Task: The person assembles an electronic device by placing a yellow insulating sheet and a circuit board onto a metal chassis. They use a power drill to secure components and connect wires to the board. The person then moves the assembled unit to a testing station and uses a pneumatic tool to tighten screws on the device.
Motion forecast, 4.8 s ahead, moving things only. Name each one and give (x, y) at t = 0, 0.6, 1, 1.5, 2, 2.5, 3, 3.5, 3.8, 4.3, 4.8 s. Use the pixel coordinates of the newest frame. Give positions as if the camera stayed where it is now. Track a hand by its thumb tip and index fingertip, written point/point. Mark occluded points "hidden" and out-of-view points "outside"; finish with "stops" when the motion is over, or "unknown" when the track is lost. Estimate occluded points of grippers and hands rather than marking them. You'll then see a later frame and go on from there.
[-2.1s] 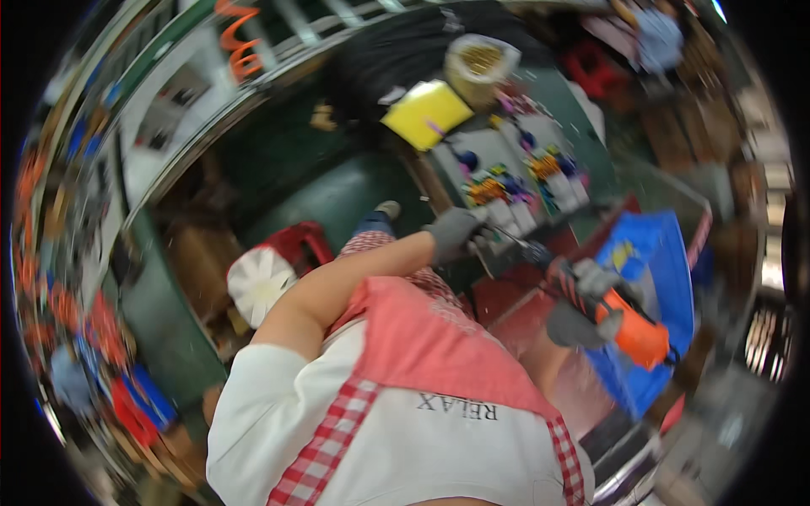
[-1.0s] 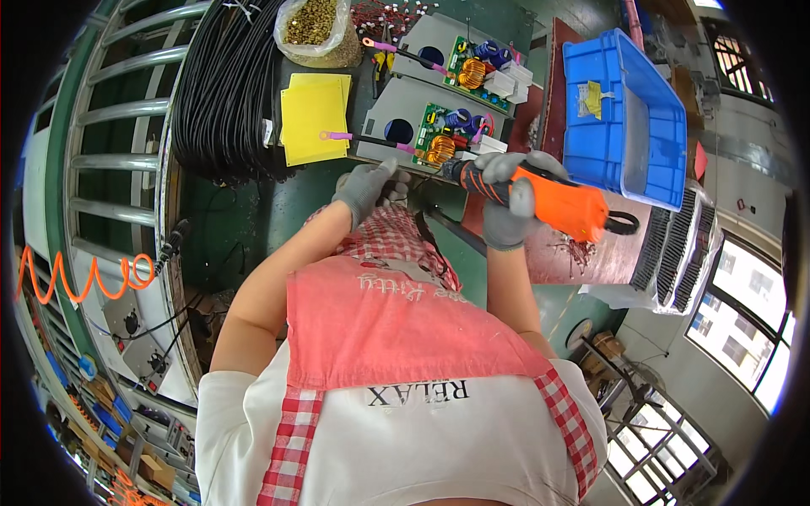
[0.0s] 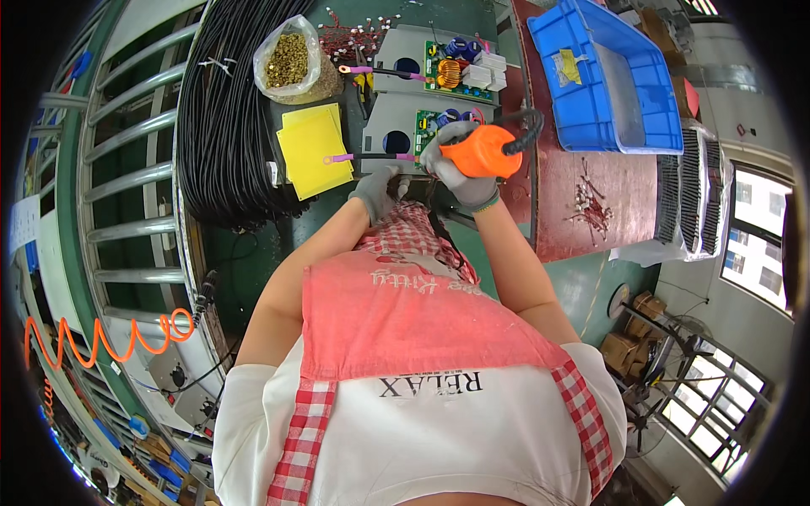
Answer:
orange electric screwdriver: (476, 153) (632, 192) (644, 164) (638, 148) (592, 134) (571, 124) (598, 100) (618, 93) (614, 81) (577, 28) outside
left hand: (395, 169)/(401, 170) (454, 123)/(464, 135) (476, 106)/(482, 120) (478, 103)/(490, 110) (465, 115)/(473, 127) (438, 108)/(444, 109) (438, 96)/(443, 101) (437, 80)/(449, 91) (435, 77)/(446, 83) (451, 63)/(446, 75) (435, 63)/(415, 59)
right hand: (434, 153)/(443, 133) (649, 215)/(667, 169) (659, 184)/(670, 144) (651, 161)/(661, 127) (570, 117)/(586, 106) (536, 110)/(551, 96) (581, 89)/(585, 74) (642, 105)/(639, 66) (636, 91)/(630, 55) (579, 23)/(575, 2) outside

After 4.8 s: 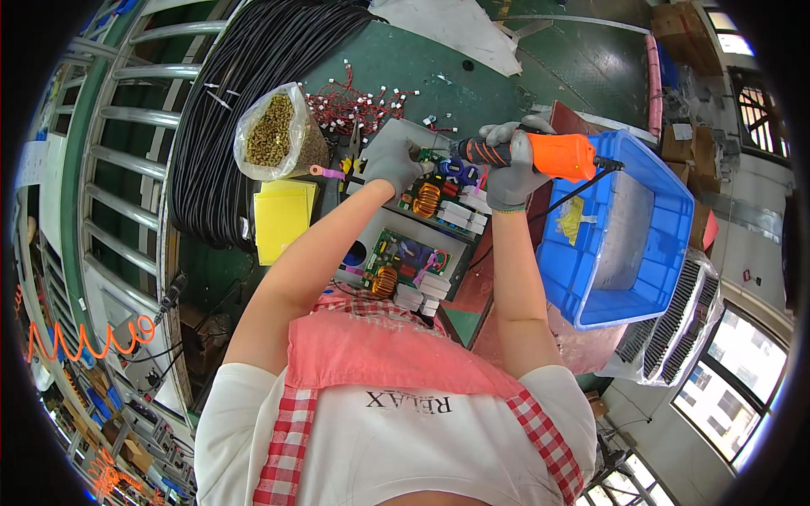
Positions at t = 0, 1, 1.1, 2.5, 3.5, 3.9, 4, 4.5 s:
orange electric screwdriver: (538, 153) (500, 119) (503, 119) (576, 380) (545, 301) (549, 284) (544, 276) (543, 265)
left hand: (430, 167)/(414, 151) (432, 167)/(415, 155) (432, 167)/(415, 155) (448, 200)/(458, 213) (387, 236)/(398, 226) (381, 224)/(389, 218) stops
right hand: (516, 136)/(529, 120) (460, 116)/(470, 96) (465, 114)/(475, 95) (590, 392)/(624, 370) (538, 280)/(557, 274) (529, 263)/(549, 255) (513, 259)/(532, 248) (505, 250)/(521, 236)

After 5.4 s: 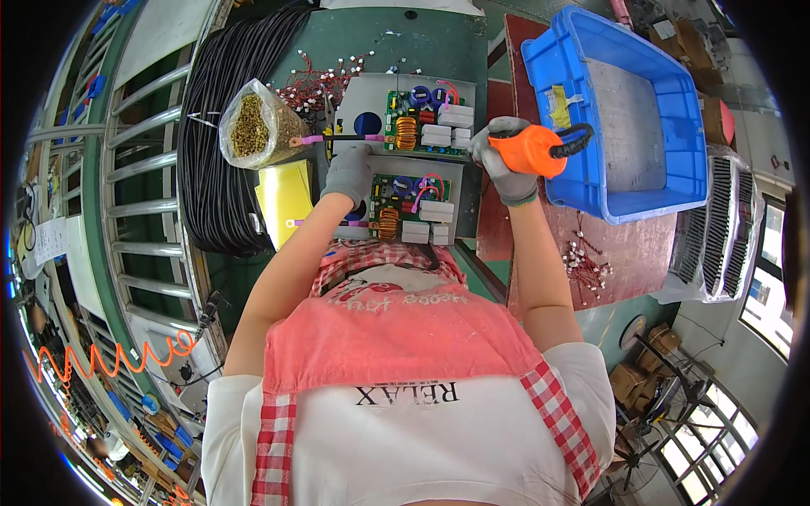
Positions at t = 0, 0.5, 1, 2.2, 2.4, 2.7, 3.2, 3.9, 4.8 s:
orange electric screwdriver: (521, 149) (519, 214) (467, 217) (459, 189) (455, 184) (453, 195) (442, 153) (436, 128) (465, 170)
left hand: (365, 165)/(367, 153) (364, 157)/(377, 166) (353, 159)/(366, 173) (358, 160)/(369, 172) (356, 159)/(366, 170) (354, 158)/(366, 169) (372, 174)/(383, 190) (354, 181)/(368, 176) (354, 144)/(366, 159)
right hand: (479, 143)/(491, 127) (530, 228)/(535, 154) (497, 228)/(484, 146) (483, 189)/(469, 123) (481, 184)/(465, 116) (482, 194)/(463, 126) (426, 146)/(424, 101) (405, 123)/(415, 97) (475, 175)/(466, 113)

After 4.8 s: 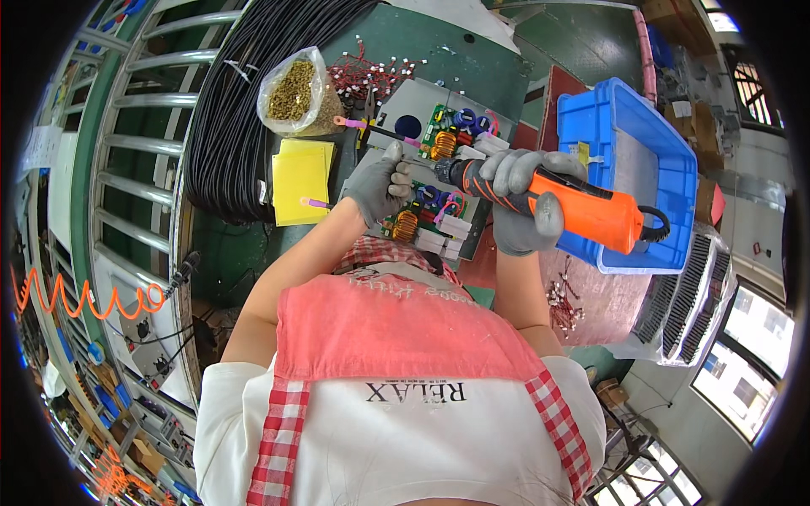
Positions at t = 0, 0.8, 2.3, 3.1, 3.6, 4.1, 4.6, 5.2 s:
orange electric screwdriver: (547, 199) (593, 150) (524, 213) (480, 230) stops
black cable with pink ends: (329, 206) (329, 206) (329, 206) (324, 207) (358, 194) (359, 201) (361, 208) (361, 208)
left hand: (394, 142)/(402, 160) (380, 166)/(389, 156) (266, 81)/(280, 77) (340, 219)/(343, 215) (355, 196)/(357, 208) (347, 207)/(352, 209) (369, 143)/(366, 143) (373, 150)/(365, 150)
right hand: (543, 204)/(553, 154) (580, 129)/(595, 122) (547, 225)/(541, 218) (332, 204)/(346, 200) (359, 191)/(375, 193) (345, 164)/(364, 163) (383, 114)/(393, 118) (403, 71)/(400, 63)

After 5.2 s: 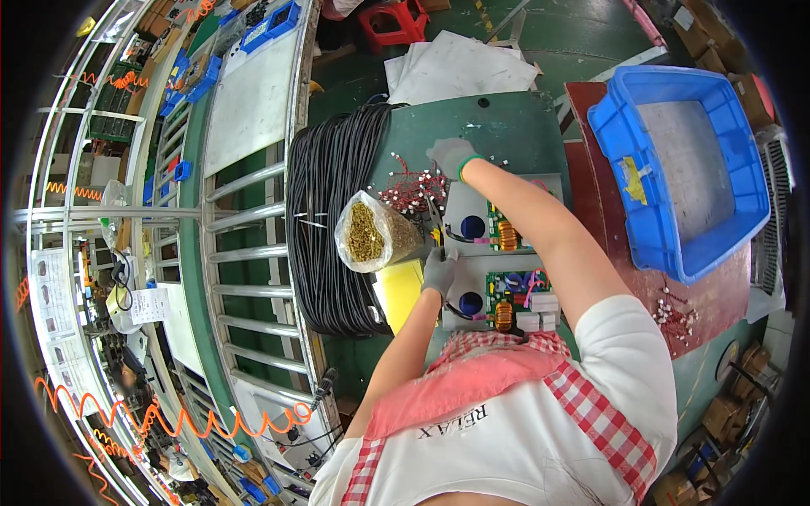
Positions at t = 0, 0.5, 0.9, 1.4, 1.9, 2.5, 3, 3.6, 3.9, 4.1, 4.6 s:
red twisted wire with white connectors: hidden hidden hidden hidden (463, 173) (452, 170) (506, 179) (523, 181) (523, 169) (520, 172) (492, 170)
red twisted wire with white connectors: hidden (437, 158) (443, 157) (421, 217) (408, 226) (425, 192) (422, 261) (385, 315) (381, 320) (383, 321) (390, 321)
red twisted wire with white connectors: hidden hidden hidden hidden hidden (428, 215) (412, 278) (388, 328) (389, 329) (392, 328) (397, 328)
left hand: (455, 249)/(450, 249) (439, 218)/(434, 216) (422, 164)/(438, 161) (415, 215)/(418, 207) (400, 233)/(398, 211) (437, 190)/(436, 183) (412, 249)/(411, 239) (387, 308)/(388, 301) (386, 309)/(387, 300) (389, 309)/(389, 300) (396, 308)/(398, 296)
right hand: (445, 169)/(439, 162) (442, 171)/(438, 166) (441, 182)/(433, 176) (483, 172)/(477, 165) (478, 177)/(474, 172) (455, 181)/(454, 165) (478, 204)/(475, 192) (495, 220)/(489, 208) (493, 207)/(476, 205) (489, 209)/(473, 210) (486, 207)/(479, 204)

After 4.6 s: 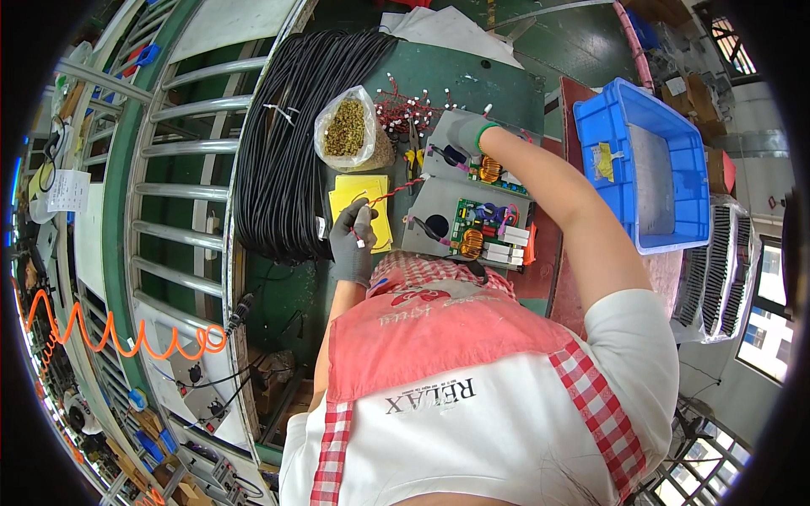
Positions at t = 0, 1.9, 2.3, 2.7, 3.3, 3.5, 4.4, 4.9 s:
red twisted wire with white connectors: (481, 118) (468, 131) stops
red twisted wire with white connectors: (394, 192) (494, 200) (487, 199) (477, 206) stops
red twisted wire with white connectors: (358, 234) (371, 249) (389, 233) (420, 232) (478, 157) (475, 161) hidden hidden
left hand: (366, 208)/(367, 199) (378, 237)/(375, 214) (385, 248)/(392, 231) (406, 263)/(412, 243) (412, 266)/(417, 253) (412, 265)/(418, 257) (413, 257)/(418, 253) (414, 252)/(419, 251)
right hand: (469, 145)/(461, 141) (467, 225)/(466, 220) (439, 226)/(436, 217) (436, 201)/(436, 193) (479, 164)/(478, 159) (482, 165)/(482, 160) (454, 166)/(454, 157) (456, 157)/(455, 152)

